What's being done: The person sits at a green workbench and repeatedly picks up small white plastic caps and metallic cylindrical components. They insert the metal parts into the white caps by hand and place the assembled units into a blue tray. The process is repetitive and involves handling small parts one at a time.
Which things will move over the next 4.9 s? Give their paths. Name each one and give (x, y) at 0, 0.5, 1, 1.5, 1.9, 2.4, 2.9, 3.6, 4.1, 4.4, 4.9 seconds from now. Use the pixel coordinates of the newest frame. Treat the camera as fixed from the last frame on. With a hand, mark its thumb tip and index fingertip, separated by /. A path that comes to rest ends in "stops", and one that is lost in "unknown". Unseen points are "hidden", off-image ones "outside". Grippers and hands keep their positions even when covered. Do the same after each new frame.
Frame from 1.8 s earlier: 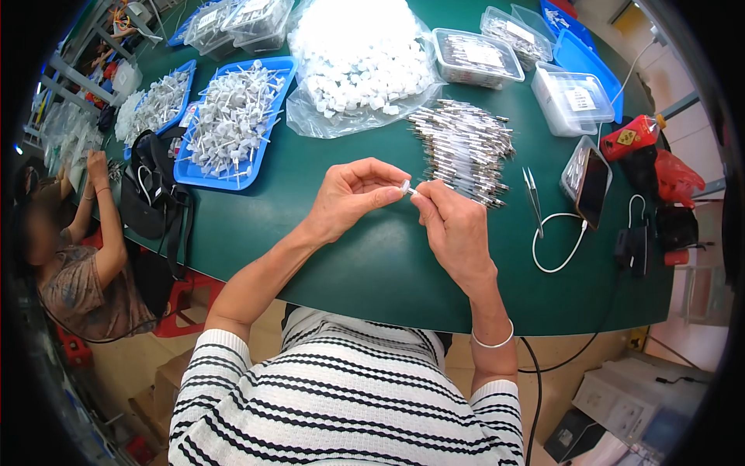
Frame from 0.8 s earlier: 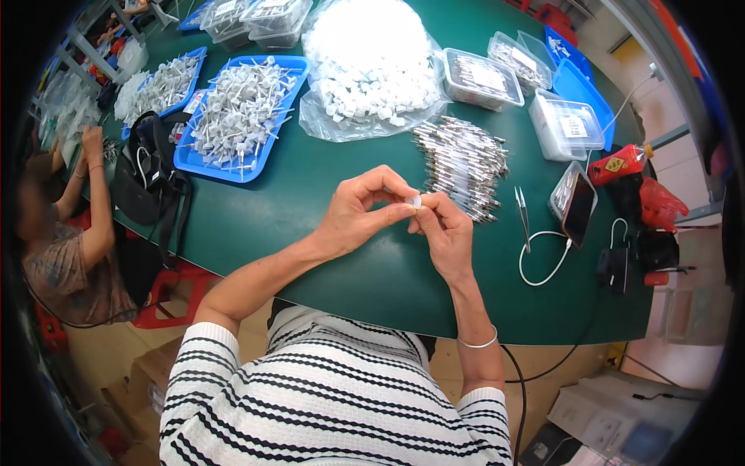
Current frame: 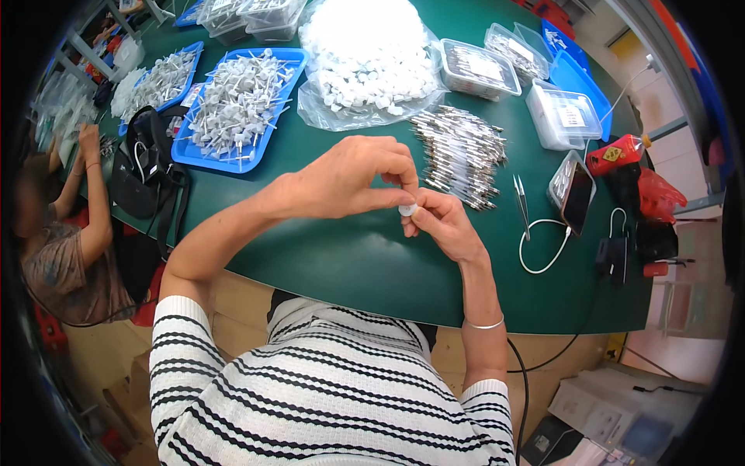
small white plastic cap: (407, 209) (375, 210) hidden hidden hidden hidden hidden hidden hidden hidden hidden
thin metal cylindrical component: (405, 207) (392, 217) hidden hidden hidden hidden hidden hidden hidden hidden hidden
small white plastic cap: hidden hidden hidden hidden (395, 150) (408, 180) (404, 176) (407, 184) (406, 185) stops
thin metal cylindrical component: hidden hidden hidden hidden (461, 178) (440, 174) (445, 176) (444, 180) (443, 183) stops
left hand: (405, 203)/(405, 192) (372, 198)/(369, 198) (212, 85)/(210, 83) (382, 109)/(388, 102) (392, 153)/(386, 151) (403, 182)/(411, 173) (395, 175)/(404, 167) (396, 180)/(408, 174) unknown
right hand: (412, 210)/(403, 218) (414, 215)/(407, 212) (476, 206)/(477, 202) (492, 215)/(495, 212) (448, 184)/(446, 173) (439, 176)/(430, 172) (437, 176)/(439, 171) (428, 181)/(435, 177) (427, 183)/(433, 179) (424, 184)/(431, 180) (422, 186)/(427, 182)

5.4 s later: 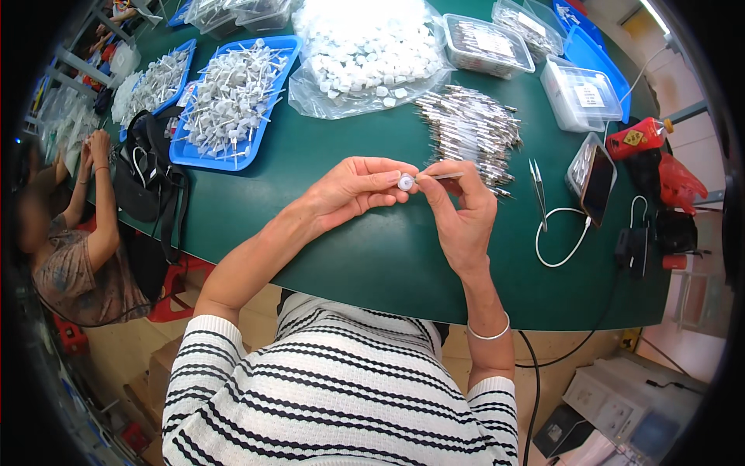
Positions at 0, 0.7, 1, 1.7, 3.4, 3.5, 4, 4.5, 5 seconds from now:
small white plastic cap: (405, 182) (404, 183) (405, 185) hidden (405, 177) (404, 175) (412, 182) (408, 195) (404, 213)
thin metal cylindrical component: (440, 176) (433, 177) (433, 178) (431, 179) (414, 182) (414, 180) (420, 190) hidden hidden
right hand: (423, 179)/(428, 174) (420, 182)/(429, 178) (419, 183)/(430, 179) (417, 183)/(428, 179) (416, 183)/(411, 186) (416, 183)/(410, 186) (415, 192)/(410, 191) (416, 199)/(405, 202) (412, 214)/(403, 221)

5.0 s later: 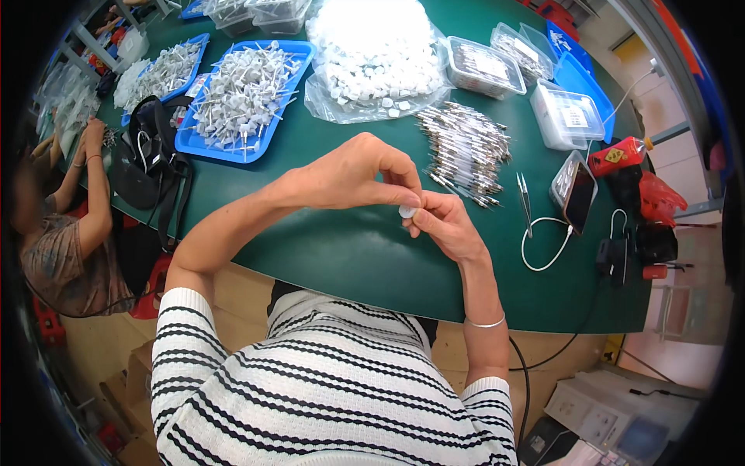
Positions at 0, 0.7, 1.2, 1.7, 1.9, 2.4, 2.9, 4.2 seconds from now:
small white plastic cap: (407, 211) (359, 158) hidden hidden hidden hidden hidden hidden
small white plastic cap: hidden hidden hidden hidden hidden (409, 189) (411, 215) hidden
thin metal cylindrical component: hidden hidden hidden (472, 205) (472, 208) (451, 172) (460, 147) (458, 153)
left hand: (411, 206)/(410, 198) (356, 145)/(352, 148) (270, 69)/(271, 61) (394, 115)/(395, 109) (392, 115)/(391, 110) (405, 186)/(410, 181) (409, 211)/(420, 212) (457, 260)/(463, 235)
right hand: (415, 213)/(404, 220) (501, 205)/(499, 198) (482, 207)/(485, 205) (484, 210)/(488, 209) (484, 212)/(487, 211) (456, 175)/(450, 167) (457, 150)/(458, 144) (450, 158)/(455, 146)

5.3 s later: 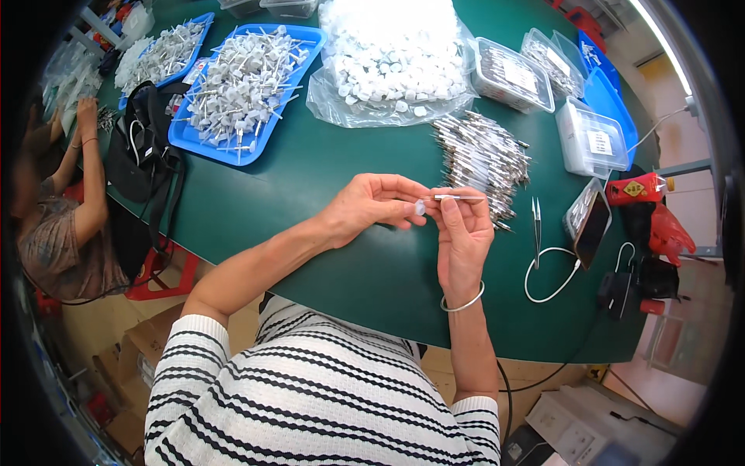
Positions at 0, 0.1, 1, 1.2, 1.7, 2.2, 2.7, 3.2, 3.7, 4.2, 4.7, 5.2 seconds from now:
thin metal cylindrical component: (459, 198) (460, 196) (458, 205) (457, 205) (452, 207) (450, 209) (446, 208) stops
left hand: (414, 208)/(424, 196) (414, 205)/(423, 193) (407, 192)/(421, 186) stops
right hand: (450, 201)/(453, 191) (451, 200)/(454, 188) (447, 208)/(451, 196) (444, 208)/(448, 196) (439, 208)/(442, 198) (439, 208)/(442, 200) (435, 208)/(438, 200) (434, 209)/(438, 201) (433, 209)/(436, 201) stops

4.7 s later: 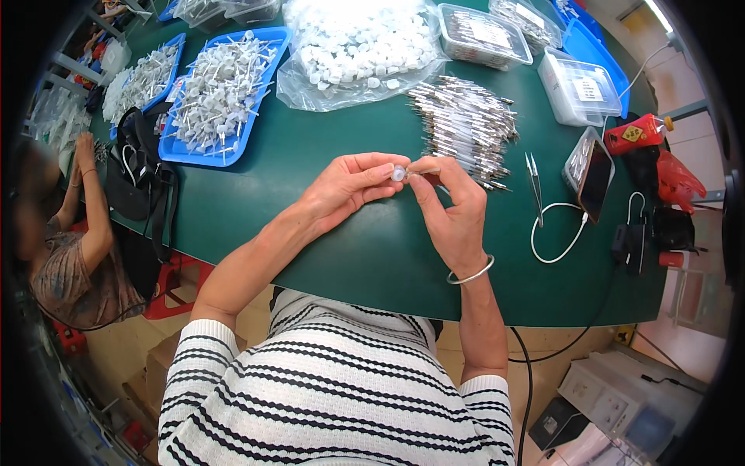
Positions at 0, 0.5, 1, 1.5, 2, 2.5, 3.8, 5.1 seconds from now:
small white plastic cap: (398, 174) (399, 174) (398, 175) (397, 164) (401, 174) (402, 183) (414, 190) (408, 213)
thin metal cylindrical component: (425, 171) (426, 172) (423, 174) (414, 176) (412, 180) (410, 186) hidden hidden
left hand: (390, 165)/(404, 162) (390, 167)/(404, 163) (390, 169)/(404, 164) (389, 168)/(399, 148) (392, 180)/(402, 166) (393, 189)/(400, 176) (402, 203)/(415, 175) (410, 204)/(399, 202)
right hand: (417, 177)/(417, 168) (417, 177)/(417, 171) (414, 180)/(415, 171) (419, 182)/(423, 161) (411, 186)/(417, 184) (409, 189)/(416, 191) (423, 190)/(407, 197) (413, 211)/(398, 219)

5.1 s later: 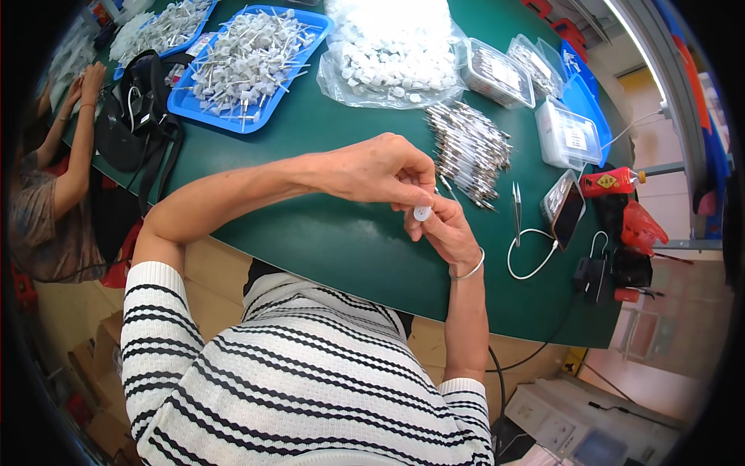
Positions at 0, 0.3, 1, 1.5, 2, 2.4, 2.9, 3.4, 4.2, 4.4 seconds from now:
small white plastic cap: hidden hidden hidden hidden (419, 170) (421, 184) (414, 180) (417, 179) (409, 175) (402, 173)
thin metal cylindrical component: (449, 189) (449, 189) (469, 184) (485, 180) (458, 174) (460, 175) (470, 185) (460, 184) (458, 182) (454, 181)
left hand: (432, 203)/(418, 201) (414, 206)/(406, 209) (310, 50)/(313, 43) (399, 95)/(403, 87) (411, 162)/(422, 160) (422, 170)/(427, 177) (414, 169)/(420, 172) (412, 174)/(421, 170) (412, 166)/(420, 169) (422, 182)/(425, 176)
right hand: (423, 212)/(405, 217) (411, 214)/(396, 219) (448, 185)/(454, 185) (475, 180)/(472, 164) (454, 179)/(448, 168) (454, 178)/(451, 167) (457, 184)/(460, 176) (449, 184)/(454, 179) (455, 184)/(453, 172) (454, 184)/(453, 172)

